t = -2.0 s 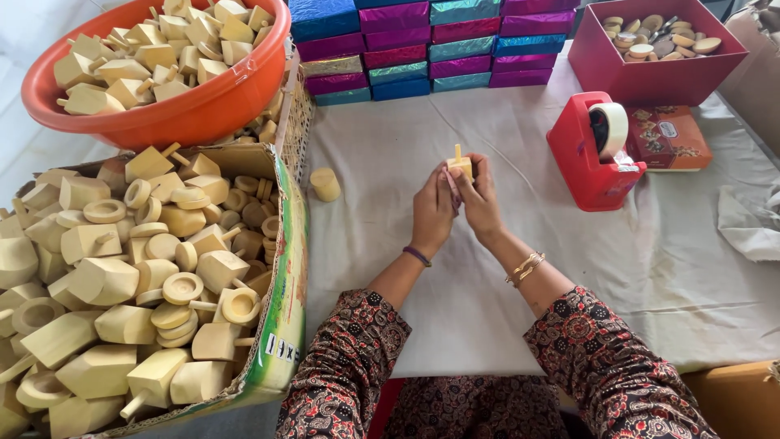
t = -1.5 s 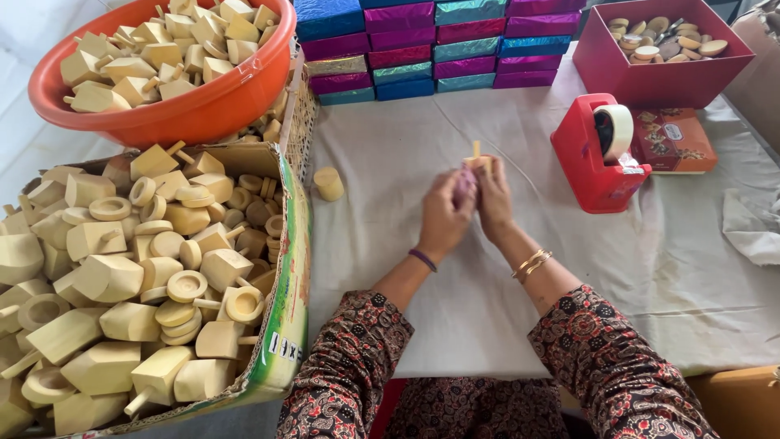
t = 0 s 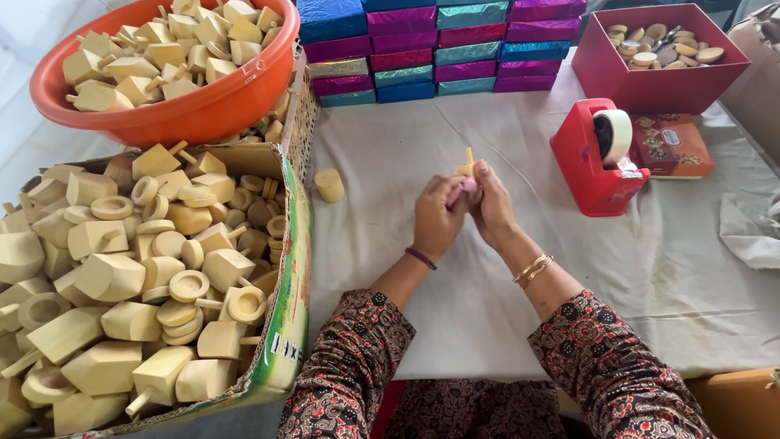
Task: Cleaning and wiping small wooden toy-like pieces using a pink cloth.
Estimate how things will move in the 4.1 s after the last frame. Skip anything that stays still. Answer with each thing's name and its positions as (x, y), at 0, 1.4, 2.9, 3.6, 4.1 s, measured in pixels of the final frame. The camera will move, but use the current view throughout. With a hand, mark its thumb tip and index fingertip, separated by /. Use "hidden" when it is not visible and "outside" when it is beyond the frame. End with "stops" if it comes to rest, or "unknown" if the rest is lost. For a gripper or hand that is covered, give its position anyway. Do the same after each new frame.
pink cloth: (464, 188) (434, 172) (429, 173) (438, 178) (424, 180)
wooden spinning top: (467, 172) (443, 190) (438, 197) (443, 194) (445, 182)
left hand: (456, 188)/(458, 178) (438, 170)/(431, 162) (425, 170)/(426, 176) (441, 177)/(441, 176) (415, 166)/(421, 176)
right hand: (485, 161)/(472, 172) (436, 204)/(436, 178) (433, 214)/(433, 182) (450, 177)/(446, 185) (445, 187)/(450, 173)

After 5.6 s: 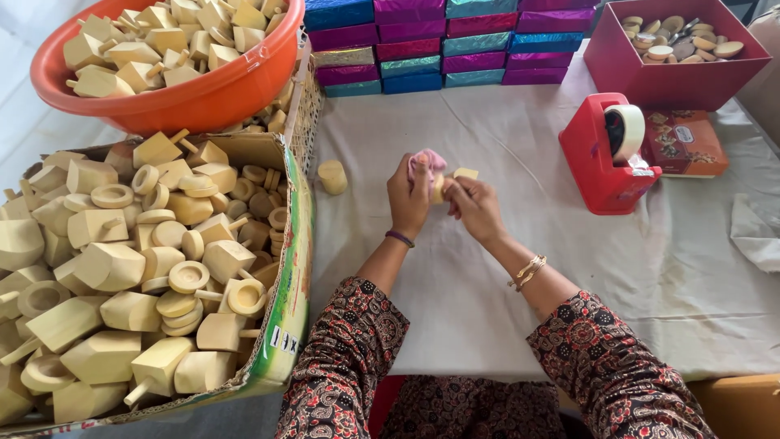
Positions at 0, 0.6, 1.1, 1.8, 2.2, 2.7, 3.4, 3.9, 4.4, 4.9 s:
pink cloth: (428, 163) (418, 161) (413, 170) (425, 168) (422, 172) (432, 166) (433, 178) (423, 177) (439, 177) (413, 178)
wooden spinning top: (439, 188) (424, 183) (426, 163) (446, 199) hidden hidden hidden hidden hidden hidden
wooden spinning top: (466, 176) (466, 176) (462, 176) (476, 164) (438, 192) (442, 190) (448, 188) (437, 187) stops
left hand: (419, 155)/(427, 176) (395, 152)/(420, 157) (441, 160)/(430, 162) (441, 164)/(426, 166) (435, 166)/(433, 167) (463, 189)/(454, 163) (435, 165)/(434, 163) (422, 163)/(427, 170) (456, 175)/(447, 172) (400, 155)/(420, 169)
right hand: (448, 182)/(446, 199) (436, 193)/(433, 210) (441, 195)/(447, 188) (465, 175)/(474, 158) (438, 207)/(435, 175) (447, 203)/(442, 211) (451, 182)/(445, 198) (440, 198)/(440, 201) (450, 192)/(441, 200) (443, 194)/(437, 196)

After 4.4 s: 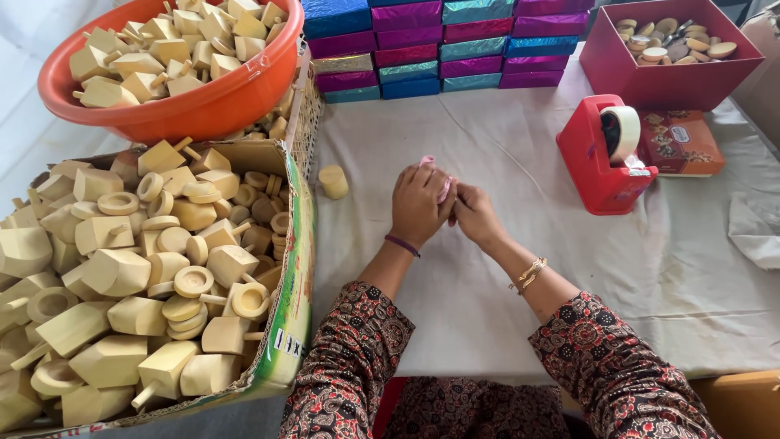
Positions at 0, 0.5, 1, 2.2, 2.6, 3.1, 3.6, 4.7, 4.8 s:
pink cloth: (438, 178) (412, 180) (431, 181) (450, 168) (466, 182) (429, 166) (434, 164) (445, 168) (442, 167)
wooden spinning top: (432, 188) (429, 189) (441, 180) (463, 196) (453, 193) (441, 189) (446, 182) (460, 186) (455, 187)
left hand: (454, 176)/(446, 173) (399, 157)/(419, 171) (437, 169)/(436, 165) (462, 176)/(457, 176) (478, 189)/(470, 171) (414, 162)/(436, 167) (421, 162)/(449, 166) (446, 170)/(440, 175) (432, 161)/(439, 175)
right hand: (449, 194)/(441, 201) (442, 196)/(436, 198) (447, 195)/(443, 208) (473, 170)/(469, 180) (475, 177)/(464, 179) (441, 200)/(454, 173) (443, 199)/(457, 166) (460, 177)/(453, 190) (446, 190)/(451, 193)

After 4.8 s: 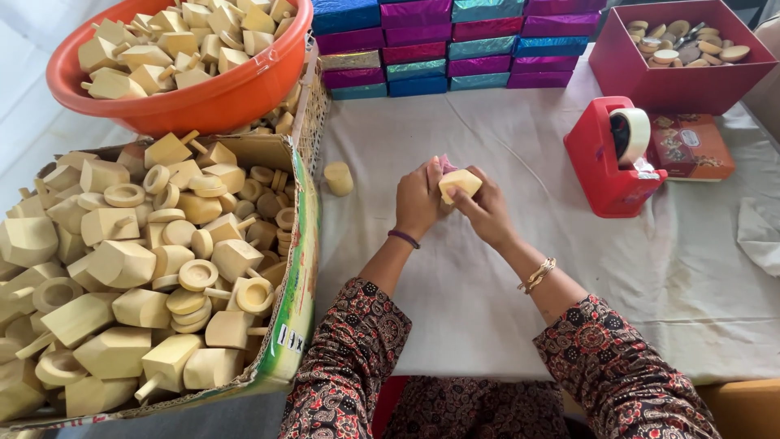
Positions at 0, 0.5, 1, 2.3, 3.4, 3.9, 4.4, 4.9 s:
pink cloth: (446, 165) (478, 165) (461, 185) (447, 177) (434, 179) (472, 191) (429, 174) (406, 165)
wooden spinning top: (459, 184) (496, 166) (474, 178) (472, 169) (458, 183) (454, 189) (449, 196) (479, 170)
left hand: (436, 158)/(444, 172) (466, 191)/(470, 147) (465, 182)/(451, 178) (449, 176)/(454, 183) (438, 167)/(453, 168) (483, 204)/(466, 194) (435, 167)/(438, 174) (411, 156)/(420, 159)
right hand: (450, 188)/(455, 190) (507, 152)/(489, 166) (480, 165)/(470, 186) (471, 169)/(464, 164) (444, 193)/(451, 175) (477, 170)/(461, 183) (440, 208)/(443, 178) (465, 184)/(475, 159)

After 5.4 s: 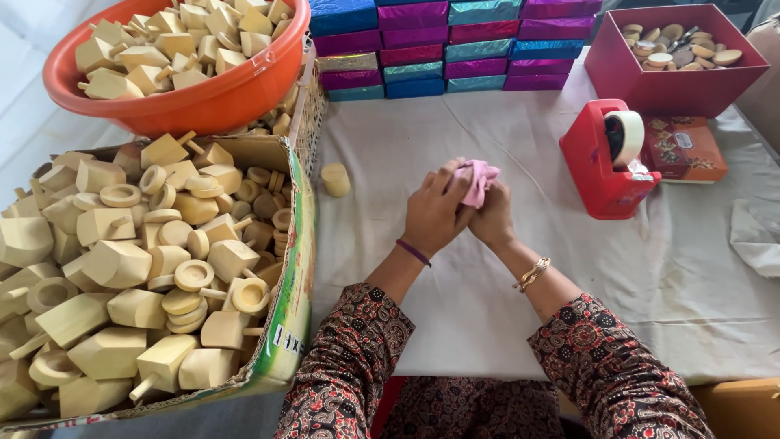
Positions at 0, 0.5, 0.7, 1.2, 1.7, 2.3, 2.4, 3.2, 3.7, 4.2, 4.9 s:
pink cloth: (477, 180) (467, 178) (467, 179) (459, 165) (451, 176) (476, 180) (473, 178) (462, 176) (446, 173) (441, 163) (435, 152)
wooden spinning top: hidden hidden hidden (479, 174) (460, 194) hidden hidden hidden (457, 188) (455, 186) (446, 176)
left hand: (477, 196)/(476, 169) (453, 190)/(450, 160) (463, 199)/(464, 173) (455, 177)/(460, 172) (454, 185)/(445, 163) (473, 190)/(464, 163) (472, 192)/(473, 170) (462, 191)/(462, 166) (432, 167)/(447, 161) (430, 165)/(442, 171) (437, 167)/(438, 149)
right hand: (458, 197)/(458, 187) (453, 203)/(464, 190) (453, 208)/(458, 191) (467, 180)/(466, 178) (449, 203)/(456, 180) (463, 194)/(464, 179) (462, 195)/(461, 179) (454, 201)/(454, 177) (451, 193)/(445, 183) (448, 192)/(448, 184) (451, 189)/(439, 190)

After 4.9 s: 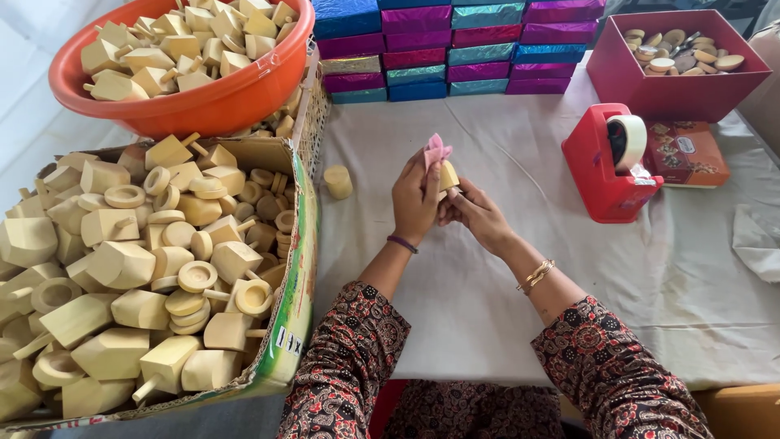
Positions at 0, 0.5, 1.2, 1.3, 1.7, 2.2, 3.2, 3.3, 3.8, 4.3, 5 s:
pink cloth: (435, 151) (455, 159) (448, 161) (477, 172) (435, 157) (440, 167) (448, 166) (469, 171) (437, 167) (432, 173) (446, 176)
wooden spinning top: (446, 176) (457, 180) (452, 183) (451, 184) (447, 186) (445, 193) (470, 178) (482, 166) (452, 191) (451, 184) hidden
left hand: (438, 167)/(438, 148) (455, 178)/(455, 158) (442, 176)/(433, 144) (465, 188)/(459, 155) (433, 173)/(427, 147) (437, 171)/(441, 167) (442, 164)/(455, 160) (455, 171)/(466, 163) (433, 167)/(449, 163) (426, 165)/(445, 176) (444, 178)/(443, 162)
right hand: (451, 189)/(438, 189) (455, 186)/(443, 183) (449, 198)/(437, 192) (461, 202)/(451, 184) (450, 195)/(436, 186) (448, 199)/(434, 193) (465, 184)/(476, 154) (486, 170)/(484, 153) (454, 191)/(453, 177) (448, 197)/(463, 170) (452, 193)/(443, 177)

